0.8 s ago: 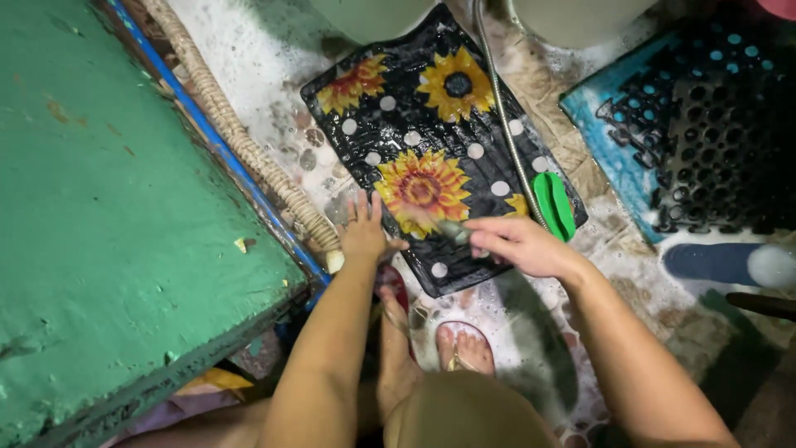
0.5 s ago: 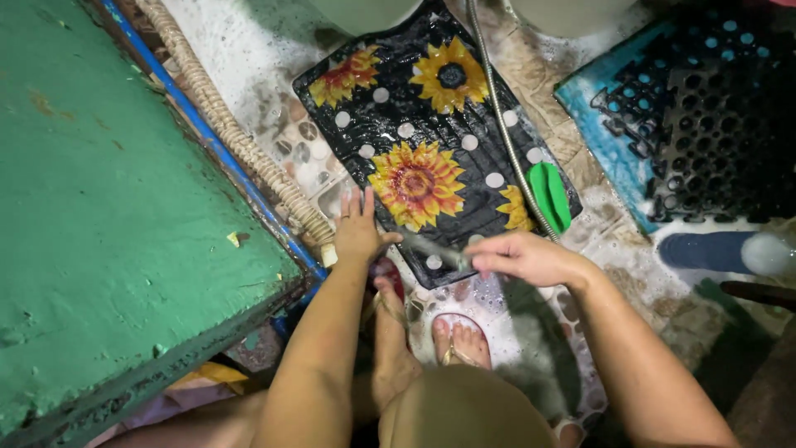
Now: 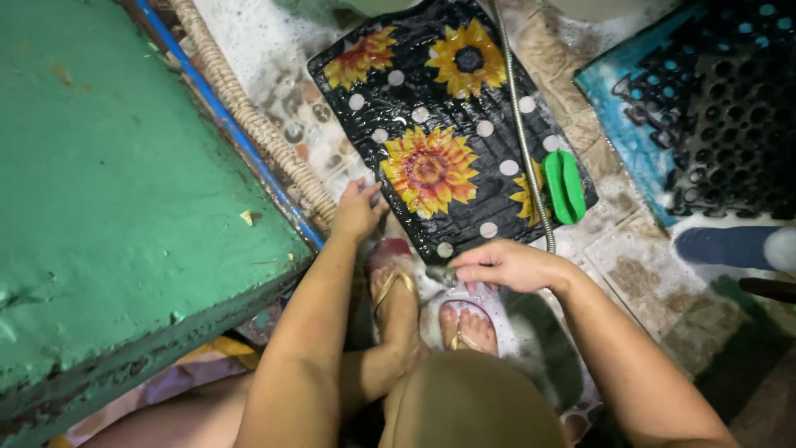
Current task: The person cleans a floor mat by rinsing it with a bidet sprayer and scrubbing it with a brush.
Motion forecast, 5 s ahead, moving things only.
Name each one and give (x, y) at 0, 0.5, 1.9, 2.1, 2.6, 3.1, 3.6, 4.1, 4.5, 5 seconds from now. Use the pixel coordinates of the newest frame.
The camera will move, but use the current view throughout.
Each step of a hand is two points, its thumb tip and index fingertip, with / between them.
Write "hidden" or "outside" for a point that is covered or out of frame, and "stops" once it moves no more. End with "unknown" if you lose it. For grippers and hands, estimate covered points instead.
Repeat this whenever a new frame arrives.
black sunflower-print floor mat: (446, 129) (446, 129) (446, 129) (446, 129) (443, 122) (443, 123) (423, 140) (413, 129) (413, 124) (425, 129)
metal bidet sprayer with hose: (449, 275) (444, 251) (462, 233) (459, 235) (478, 222) (494, 228) (494, 228) (511, 198) (506, 213) (436, 283)
left hand: (383, 205)/(378, 182) (383, 223)/(376, 198) (402, 208)/(402, 201) (404, 213)/(403, 202) (438, 237)/(418, 176) (431, 241)/(414, 164) (411, 234)/(381, 178) (443, 239)/(419, 181) (440, 232)/(416, 174) (428, 244)/(413, 200)
right hand: (460, 271)/(447, 268) (455, 255)/(443, 252) (479, 240)/(467, 235) (472, 241)/(460, 234) (484, 221)/(482, 237) (503, 234)/(501, 227) (499, 238)/(493, 230) (512, 210)/(509, 199) (512, 228)/(509, 216) (454, 297)/(447, 284)

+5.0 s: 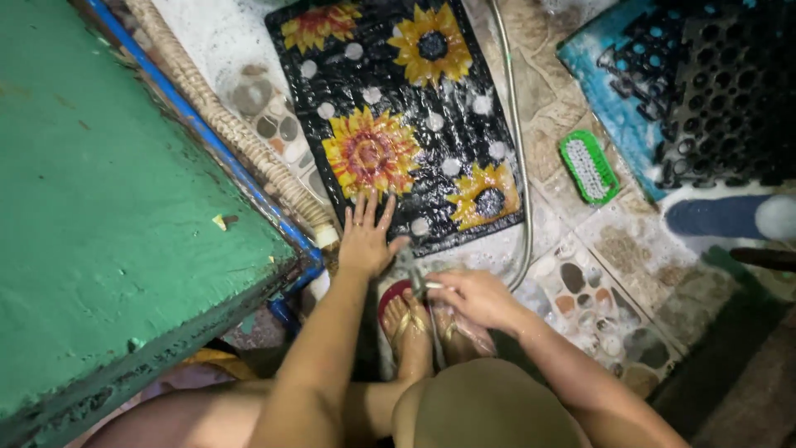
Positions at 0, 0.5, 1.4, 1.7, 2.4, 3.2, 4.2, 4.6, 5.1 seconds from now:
black sunflower-print floor mat: (396, 122) (390, 114) (392, 109) (399, 104) (412, 115) (424, 119) stops
metal bidet sprayer with hose: (419, 283) (514, 206) (442, 168) (444, 142) (493, 76) (450, 164) outside hidden hidden
green scrub brush: (590, 167) (590, 167) (590, 167) (590, 167) (590, 167) (590, 167) (590, 167) (613, 149) (462, 158)
left hand: (410, 242)/(392, 197) (460, 227)/(451, 179) (459, 230)/(441, 179) (476, 223)/(455, 171) (439, 184)/(386, 132) (449, 197)/(403, 144) (452, 184)/(399, 136) (450, 185)/(395, 139) (432, 203)/(386, 148)
right hand: (438, 296)/(432, 282) (518, 223)/(519, 211) (462, 169)/(455, 161) (460, 149)/(455, 142) (499, 85)/(488, 77) (462, 170)/(450, 160) outside (595, 146)/(639, 126) (453, 184)/(467, 148)

